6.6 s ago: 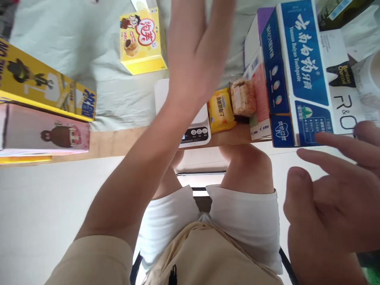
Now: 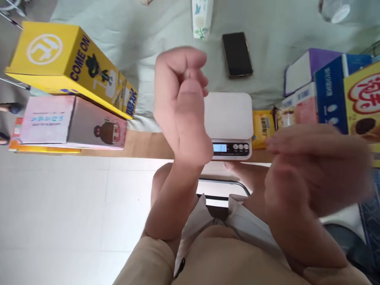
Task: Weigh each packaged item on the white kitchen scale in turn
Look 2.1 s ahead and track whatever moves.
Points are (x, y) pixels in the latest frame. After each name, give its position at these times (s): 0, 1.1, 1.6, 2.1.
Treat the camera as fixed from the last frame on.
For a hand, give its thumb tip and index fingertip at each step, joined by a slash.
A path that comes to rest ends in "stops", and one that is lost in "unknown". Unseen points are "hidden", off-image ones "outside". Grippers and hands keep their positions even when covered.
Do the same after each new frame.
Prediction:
tall yellow water bottle box: (77, 70) outside (100, 64) (235, 69)
left hand: (194, 77)/(216, 75) (55, 99)/(80, 104) (109, 82)/(125, 67) (215, 102)/(226, 64)
right hand: (243, 155)/(247, 149) (121, 103)/(98, 45) (153, 103)/(151, 62) (278, 105)/(243, 76)

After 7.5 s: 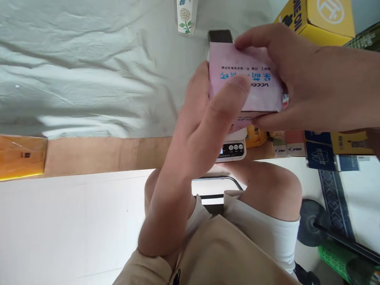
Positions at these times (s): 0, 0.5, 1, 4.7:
left hand: (241, 63)/(245, 88) (189, 73)/(200, 72) (204, 87)/(208, 70) (215, 59)/(217, 74)

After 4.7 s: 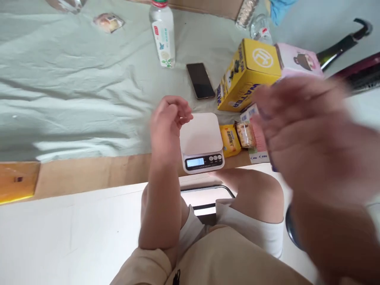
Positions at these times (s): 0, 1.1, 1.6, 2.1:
orange plastic-wrapped pack: (18, 182) hidden (120, 161) (252, 201)

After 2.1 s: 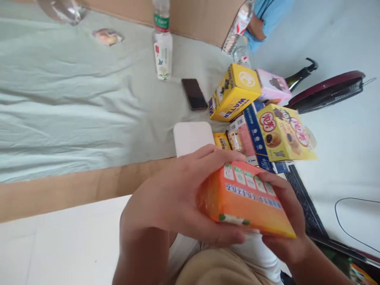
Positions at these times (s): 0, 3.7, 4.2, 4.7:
yellow cream puff snack box: (286, 133) hidden (219, 133) (207, 136)
orange plastic-wrapped pack: (249, 198) (216, 62) hidden hidden

